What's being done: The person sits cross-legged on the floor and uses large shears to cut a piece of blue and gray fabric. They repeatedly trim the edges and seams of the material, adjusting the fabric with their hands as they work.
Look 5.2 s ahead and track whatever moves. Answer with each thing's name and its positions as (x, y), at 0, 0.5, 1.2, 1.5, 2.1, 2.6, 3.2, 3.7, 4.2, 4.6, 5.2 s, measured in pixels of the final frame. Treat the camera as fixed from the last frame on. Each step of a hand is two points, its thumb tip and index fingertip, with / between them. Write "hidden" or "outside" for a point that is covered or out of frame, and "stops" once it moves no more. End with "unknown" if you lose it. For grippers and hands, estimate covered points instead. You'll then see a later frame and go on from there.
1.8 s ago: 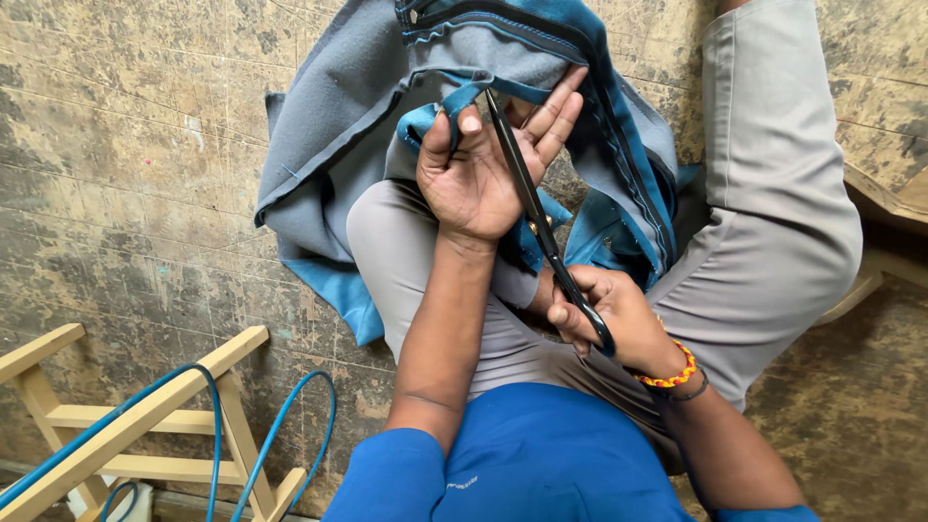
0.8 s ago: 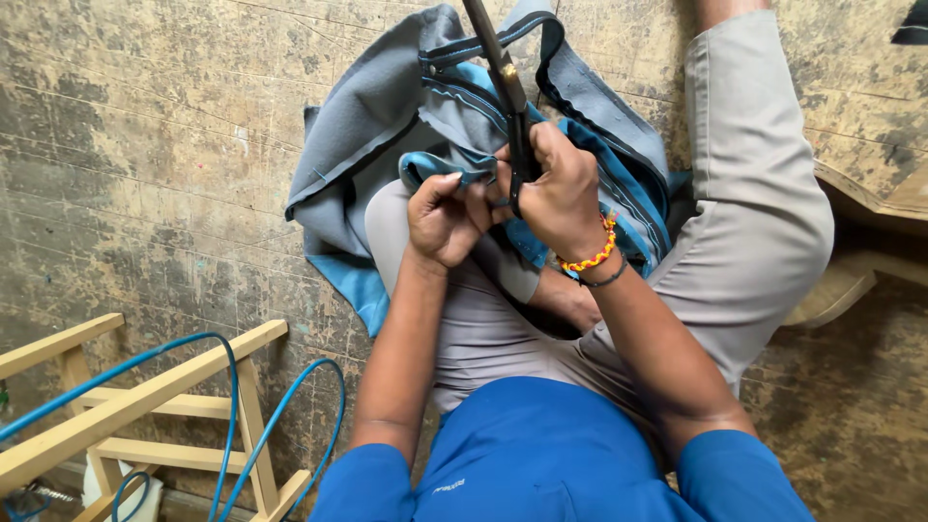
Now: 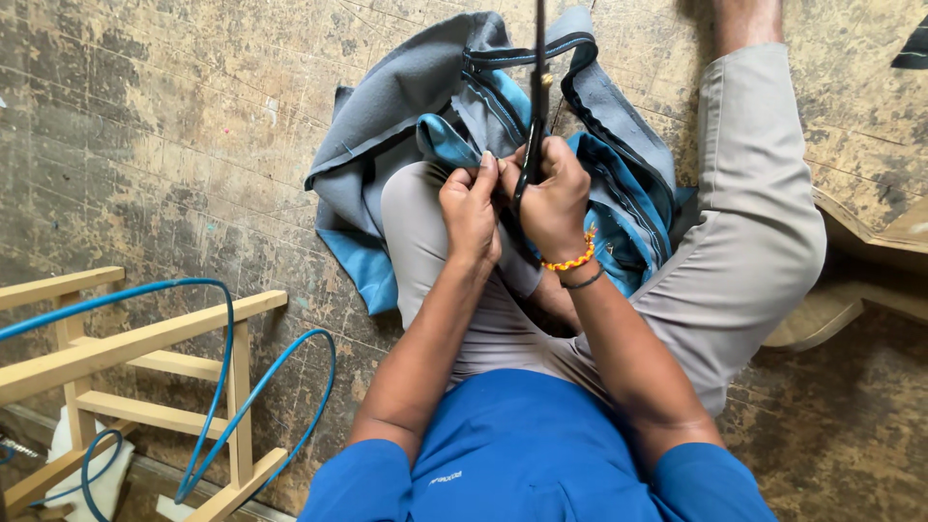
large black shears: (539, 83) (572, 55) (548, 239) (545, 236) (547, 232) (548, 231) (566, 230) (548, 73) (600, 90) (671, 115) (591, 267)
blue and gray zippered fabric: (478, 128) (477, 112) (472, 91) (476, 90) (475, 91) (475, 89) (474, 89) (476, 141) (486, 156) (473, 132) (453, 137)
left hand: (484, 151)/(494, 166) (486, 131)/(490, 142) (483, 100)/(485, 108) (487, 97)/(485, 116) (486, 99)/(489, 110) (481, 99)/(485, 108) (473, 107)/(486, 104) (486, 186)/(499, 185) (523, 202)/(521, 194) (505, 162)/(511, 156) (500, 161)/(509, 156)
right hand: (502, 161)/(520, 159) (513, 136)/(533, 132) (555, 312)/(558, 314) (550, 310)/(556, 315) (548, 303)/(557, 313) (551, 304)/(559, 310) (558, 306)/(567, 304) (521, 146)/(550, 138) (563, 168)/(586, 167) (617, 205)/(639, 209) (594, 349)/(613, 345)

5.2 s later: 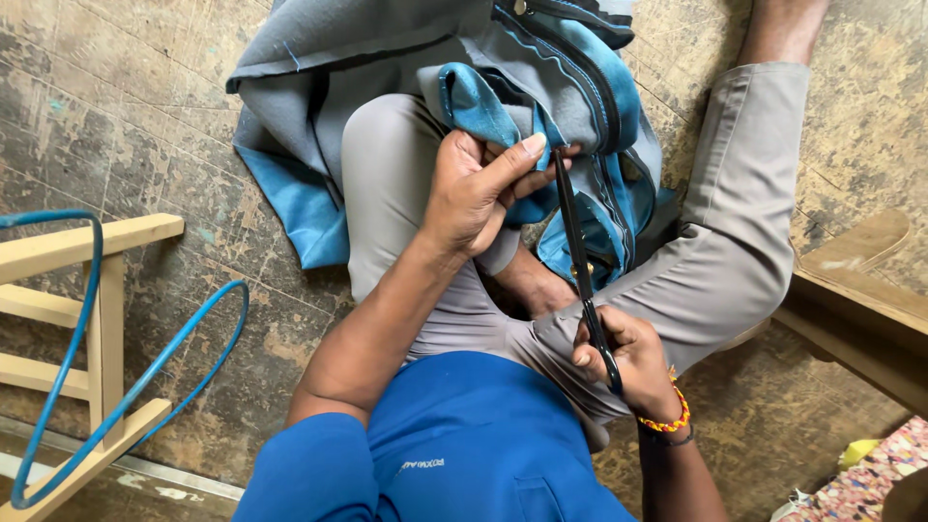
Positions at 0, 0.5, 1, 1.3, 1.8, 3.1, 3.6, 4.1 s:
large black shears: (580, 267) (577, 264) (622, 241) (690, 61) (694, 38) (550, 275) stops
blue and gray zippered fabric: (478, 94) (463, 98) (461, 99) (482, 110) (503, 110) (495, 106) stops
left hand: (532, 142)/(543, 138) (529, 144)/(545, 139) (517, 145)/(528, 143) (538, 183)/(533, 178) (548, 167)/(547, 155) (529, 141)/(546, 122) (527, 140)/(541, 123) (521, 140)/(540, 121)
right hand: (571, 354)/(586, 349) (569, 347)/(587, 344) (578, 320)/(594, 316) (580, 166)/(634, 163) (598, 121)/(627, 128) (541, 356)/(549, 349) (550, 354)/(550, 347) (542, 350)/(547, 347)

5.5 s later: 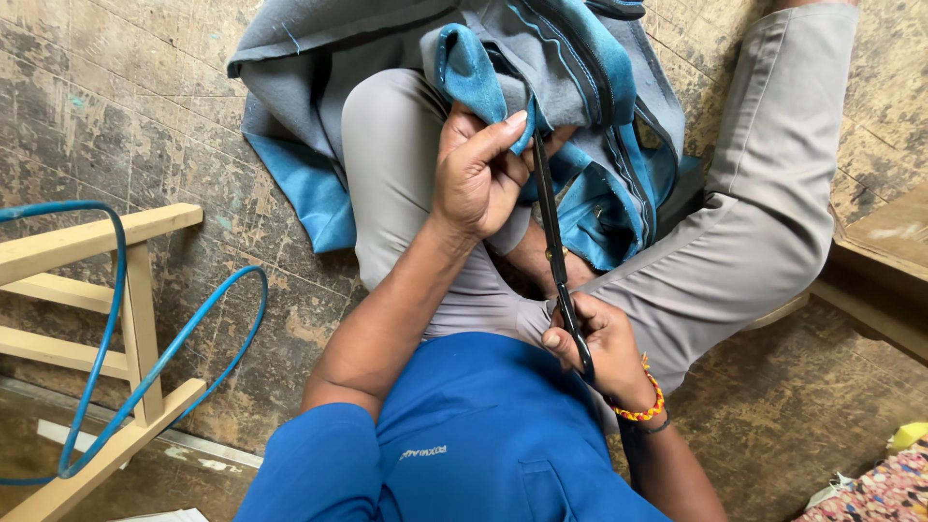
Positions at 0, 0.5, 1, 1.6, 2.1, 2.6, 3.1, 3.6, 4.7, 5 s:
large black shears: (555, 252) (555, 251) (511, 225) (443, 195) (445, 198) (452, 201) (469, 203) stops
blue and gray zippered fabric: (481, 78) (479, 79) (501, 74) (510, 102) (516, 106) (534, 113) (544, 107) (565, 118) (577, 124) (574, 122)
left hand: (515, 120)/(528, 89) (515, 118)/(521, 93) (441, 84)/(437, 86) (413, 40)/(438, 23) (426, 49)/(442, 24) (452, 72)/(476, 25) (476, 74)/(496, 35) (509, 85)/(526, 65) (532, 97)/(553, 75) (518, 95)/(541, 56)
right hand: (545, 334)/(560, 336) (540, 330)/(556, 332) (494, 299)/(533, 293) (462, 283)/(472, 266) (445, 294)/(456, 275) (461, 296)/(460, 286) (459, 306)/(460, 298) (459, 325)/(455, 319) (464, 335)/(456, 326) (458, 319)/(454, 312)

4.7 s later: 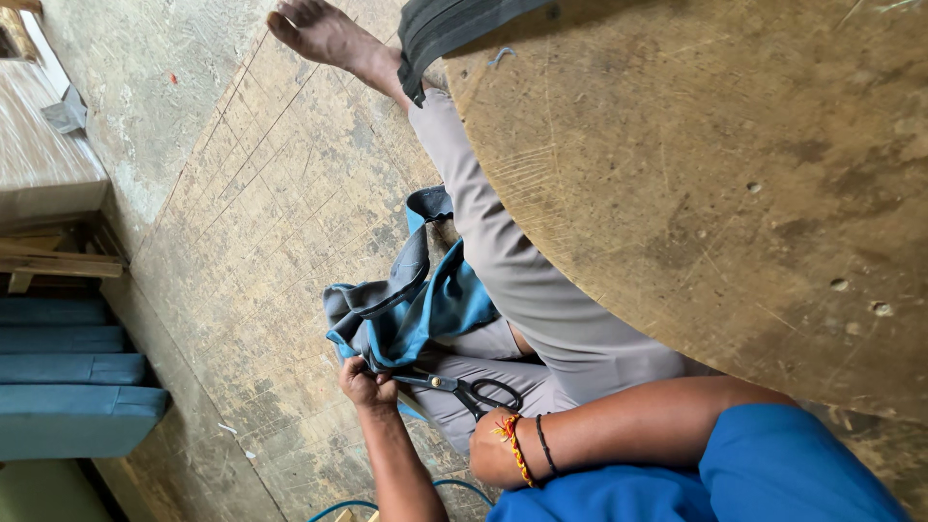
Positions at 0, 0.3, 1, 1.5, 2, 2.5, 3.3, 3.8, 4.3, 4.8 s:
large black shears: (435, 383) (431, 385) (419, 402) (422, 385) (435, 377) (437, 367) (480, 340) (457, 357) (453, 349) (449, 350)
blue and gray zippered fabric: (409, 302) (406, 303) (391, 330) (378, 343) (377, 345) (346, 338) (358, 325) (339, 342) (344, 338) (347, 337)
left hand: (356, 338)/(359, 316) (350, 345)/(345, 319) (333, 364)/(334, 355) (340, 372)/(330, 361) (345, 367)/(338, 362) (340, 350)/(333, 344) (364, 316)/(365, 311) (347, 326)/(343, 321) (364, 324)/(358, 323) (368, 324)/(363, 322)
right hand: (508, 470)/(505, 465) (492, 462)/(492, 457) (471, 443)/(480, 421) (466, 414)/(466, 406) (474, 404)/(466, 379) (481, 410)/(472, 395) (513, 398)/(521, 387) (488, 418)/(507, 396) (480, 397)/(505, 390) (477, 397)/(499, 393)

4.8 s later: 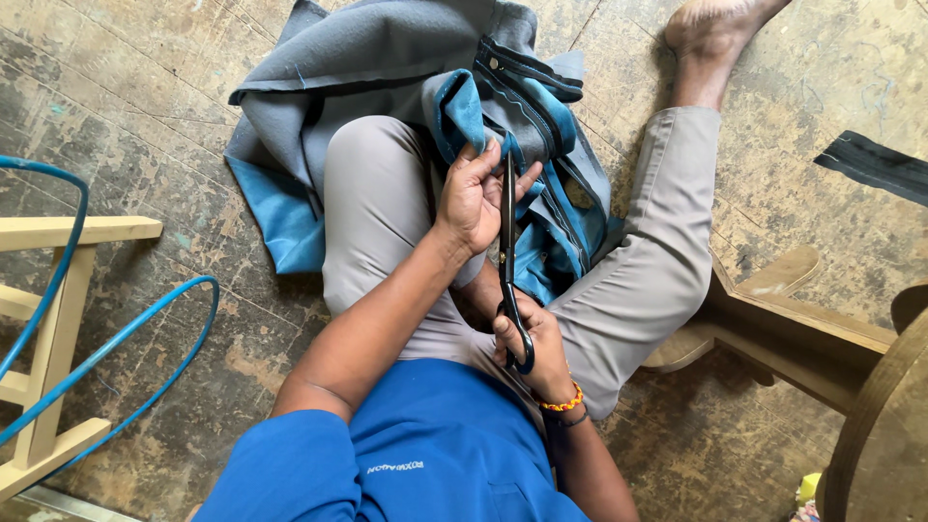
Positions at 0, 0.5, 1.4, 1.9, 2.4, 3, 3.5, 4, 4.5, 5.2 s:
large black shears: (506, 257) (614, 142) (680, 62) (693, 149) (633, 163) (636, 171) (634, 184) (585, 145) (608, 157) (624, 268)
blue and gray zippered fabric: (452, 116) (457, 145) (504, 143) (519, 152) (516, 159) (517, 157) (521, 166) (515, 167) (512, 166) (519, 156)
left hand: (493, 146)/(494, 140) (498, 201)/(496, 194) (522, 67)/(532, 77) (551, 157)/(545, 160) (526, 189)/(520, 184) (565, 194)/(556, 197) (552, 196)/(547, 204) (553, 210)/(553, 216) (556, 204)/(555, 209) (549, 175)/(546, 177)
right hand: (496, 319)/(499, 330) (547, 221)/(566, 220) (589, 107)/(618, 105) (616, 193)/(636, 202) (567, 221)/(593, 216) (568, 224)/(595, 224) (581, 239)/(610, 241) (557, 209)/(578, 212) (549, 208)/(563, 206) (579, 340)/(576, 326)

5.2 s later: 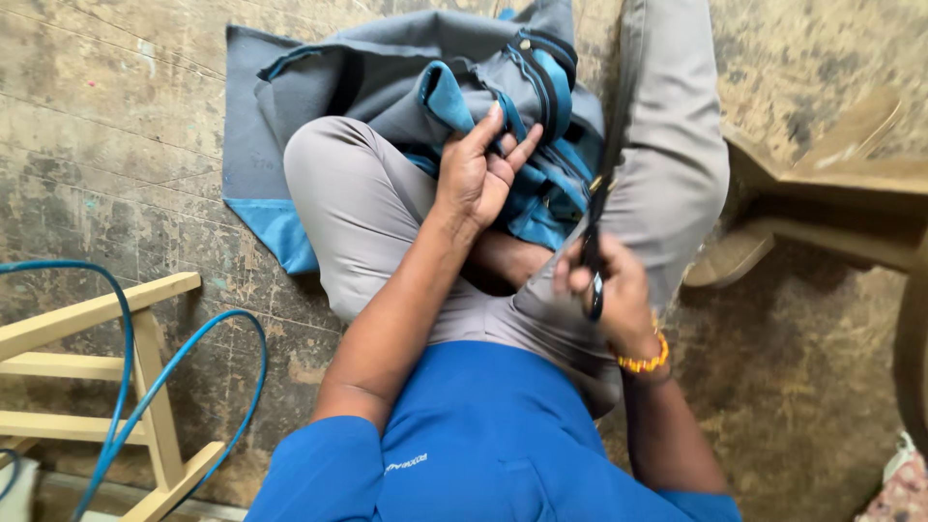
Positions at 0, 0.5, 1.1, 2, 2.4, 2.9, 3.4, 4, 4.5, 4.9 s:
large black shears: (602, 184) (522, 254) (525, 252) (523, 253) (525, 255) (526, 257) (524, 261) stops
blue and gray zippered fabric: (457, 101) (460, 114) (459, 118) (455, 121) (455, 122) (453, 124) (450, 126) (450, 127) stops
left hand: (496, 110)/(494, 114) (493, 129)/(497, 131) (495, 132)/(501, 131) (491, 132)/(498, 136) (492, 134)/(499, 139) (480, 137)/(484, 146) (477, 142)/(479, 155) (468, 146)/(472, 157) (463, 155)/(463, 164) (460, 155)/(459, 165)
right hand: (569, 274)/(571, 261) (520, 325)/(520, 328) (521, 319)/(525, 327) (523, 320)/(523, 330) (522, 321)/(526, 330) (525, 325)/(530, 334) (523, 330)/(530, 336) stops

